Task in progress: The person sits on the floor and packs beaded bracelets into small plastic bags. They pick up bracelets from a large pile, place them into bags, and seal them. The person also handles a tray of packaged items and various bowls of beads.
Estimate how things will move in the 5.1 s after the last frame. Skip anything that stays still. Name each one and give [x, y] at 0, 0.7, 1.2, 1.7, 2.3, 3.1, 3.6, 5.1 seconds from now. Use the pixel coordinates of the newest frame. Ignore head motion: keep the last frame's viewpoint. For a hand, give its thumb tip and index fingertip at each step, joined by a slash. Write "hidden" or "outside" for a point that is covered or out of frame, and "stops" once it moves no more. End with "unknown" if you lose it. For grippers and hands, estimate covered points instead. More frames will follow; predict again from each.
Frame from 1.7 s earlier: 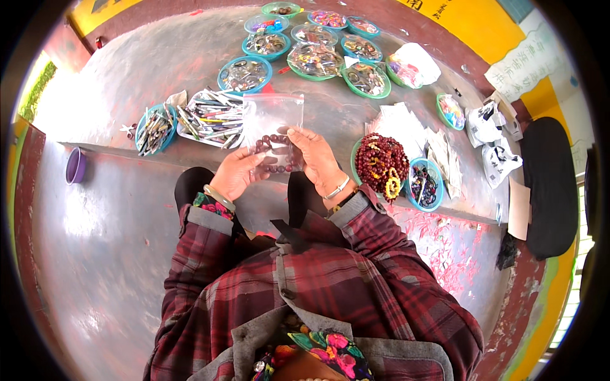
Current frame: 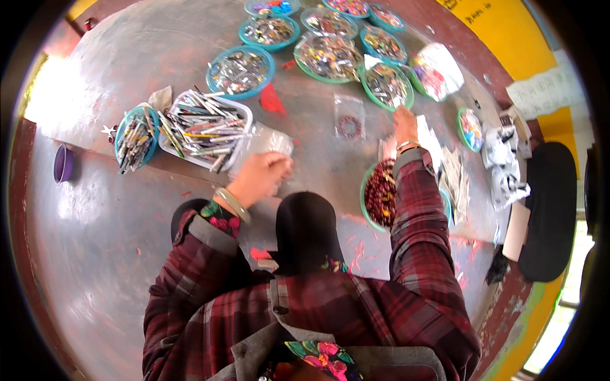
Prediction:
clear zip bag: hidden hidden hidden hidden hidden [441, 165] [316, 263] [276, 277]
left hand: [286, 164]/[290, 166] [215, 133]/[221, 128] [199, 201]/[207, 195] [201, 195]/[209, 190] [186, 200]/[189, 198] [243, 185]/[241, 183] [265, 239]/[295, 225] [233, 252]/[247, 246]
right hand: [399, 107]/[397, 108] [402, 244]/[398, 246] [427, 213]/[424, 210] [419, 226]/[417, 226] [427, 172]/[432, 177] [466, 174]/[462, 169] [369, 246]/[358, 245] [324, 248]/[316, 244]

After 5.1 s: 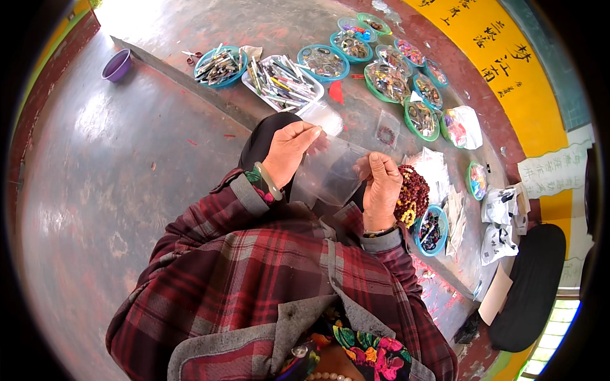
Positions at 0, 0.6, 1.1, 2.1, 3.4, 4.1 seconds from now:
clear zip bag: [331, 171] [362, 160] [355, 156] [331, 165] stops
left hand: [315, 130]/[325, 134] [330, 164]/[342, 158] [328, 151]/[336, 151] [322, 155]/[328, 149] [329, 157]/[333, 146] [330, 165]/[331, 150]
right hand: [377, 155]/[370, 155] [399, 160]/[391, 152] [398, 158]/[393, 154] [352, 162]/[349, 159] [329, 182]/[331, 177] [333, 185]/[332, 182]

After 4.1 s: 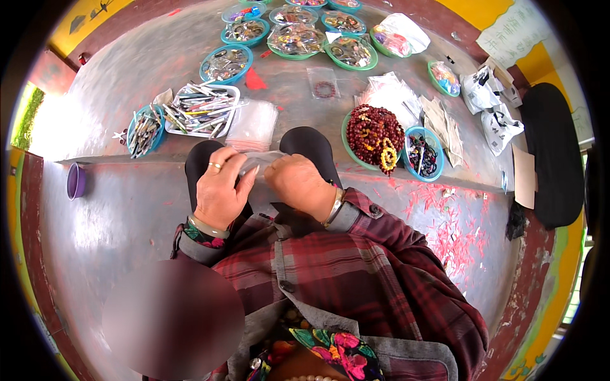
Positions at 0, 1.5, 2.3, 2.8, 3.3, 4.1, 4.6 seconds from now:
clear zip bag: [260, 170] [263, 168] [276, 178] [267, 192] [259, 189] [273, 141] [262, 131]
yellow bead bracelet: [388, 158] [393, 152] [266, 172] [264, 191] [246, 205] [269, 175] [241, 152]
left hand: [252, 173]/[244, 159] [245, 164]/[244, 162] [253, 175]/[253, 173] [255, 178]/[259, 177] [250, 176]/[258, 183] [258, 183]/[269, 160] [222, 141]/[234, 138]
right hand: [277, 182]/[275, 179] [402, 147]/[403, 144] [284, 164]/[277, 154] [276, 183]/[272, 179] [300, 177]/[283, 144] [307, 105]/[293, 106] [313, 122]/[304, 120]

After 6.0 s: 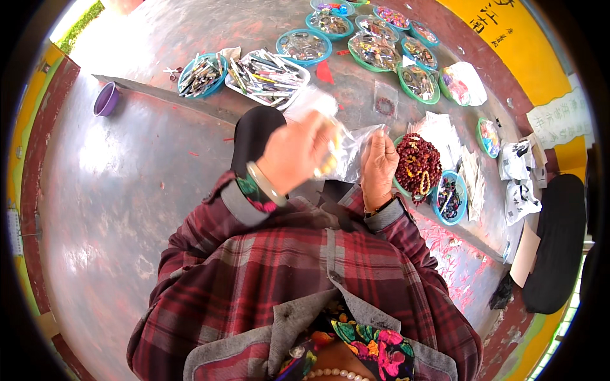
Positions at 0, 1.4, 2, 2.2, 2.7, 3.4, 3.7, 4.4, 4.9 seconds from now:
clear zip bag: [349, 152] [343, 106] [365, 114] [395, 120] [376, 101] [363, 91] stops
yellow bead bracelet: [330, 150] [305, 111] [354, 129] [389, 127] [373, 111] [363, 100] stops
left hand: [330, 128]/[315, 128] [301, 86]/[310, 89] [324, 110]/[329, 111] [308, 103]/[317, 107] [322, 114]/[330, 124] [324, 120]/[329, 129] [327, 123]/[328, 139] [339, 138]/[339, 148] [340, 136]/[336, 148]
right hand: [380, 134]/[370, 138] [413, 145]/[363, 124] [377, 124]/[364, 117] [407, 127]/[397, 120] [382, 100]/[377, 100] [411, 111]/[410, 113] [464, 156]/[467, 158] [444, 164]/[450, 161] [451, 153]/[450, 156]

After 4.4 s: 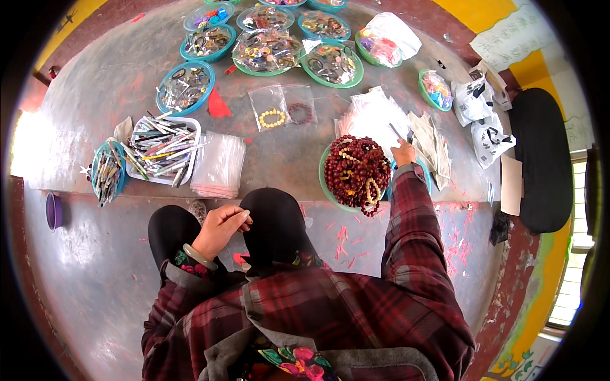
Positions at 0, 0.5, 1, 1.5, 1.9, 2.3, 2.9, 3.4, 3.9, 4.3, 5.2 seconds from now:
clear zip bag: hidden hidden [341, 133] [248, 249] [235, 244] [234, 255] [235, 265] [214, 249] [196, 248] [198, 258] [209, 257]
left hand: [244, 213]/[249, 221] [245, 209]/[247, 223] [243, 200]/[248, 212] [208, 235]/[222, 224] [191, 244]/[203, 242] [192, 252]/[196, 245] [192, 257]/[204, 262] [165, 250]/[180, 256] [155, 249]/[169, 253] [171, 259]/[195, 250] [207, 262]/[210, 255]
right hand: [393, 148]/[399, 140] [398, 132]/[398, 134] [358, 137]/[362, 140] [283, 229]/[276, 225] [272, 204]/[271, 216] [255, 220]/[264, 226] [273, 215]/[262, 217] [261, 216]/[250, 219] [261, 215]/[259, 212] [210, 275]/[208, 256] [221, 253]/[221, 252]

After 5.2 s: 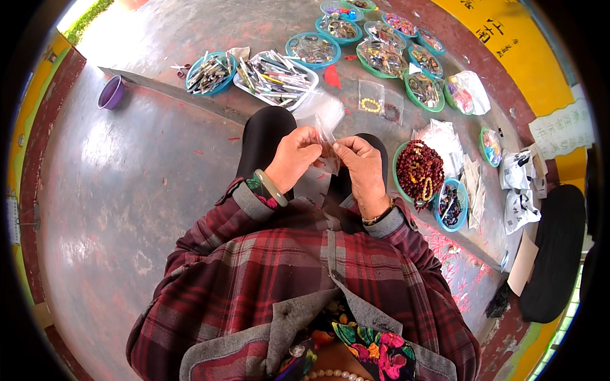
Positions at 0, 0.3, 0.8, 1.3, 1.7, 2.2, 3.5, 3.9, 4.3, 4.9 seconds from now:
clear zip bag: [322, 144] [320, 144] [321, 143] [330, 149] [325, 157] [332, 161] [339, 160] [335, 165] [332, 174] [328, 167]
dark red bead bracelet: hidden hidden hidden hidden hidden [420, 164] [386, 141] [355, 158] [339, 170] [318, 174]
left hand: [320, 146]/[326, 142] [316, 143]/[317, 140] [313, 138]/[302, 143] [312, 145]/[315, 125] [309, 146]/[320, 141] [320, 145]/[320, 142] [325, 153]/[317, 157] [323, 159]/[319, 162] [329, 161]/[328, 166] [324, 149]/[327, 164]
right hand: [337, 144]/[334, 146] [340, 145]/[341, 145] [337, 149]/[340, 143] [351, 152]/[348, 147] [346, 156]/[343, 151] [408, 162]/[412, 163] [408, 138]/[411, 125] [371, 159]/[374, 147] [351, 172]/[347, 160] [371, 171]/[368, 134]

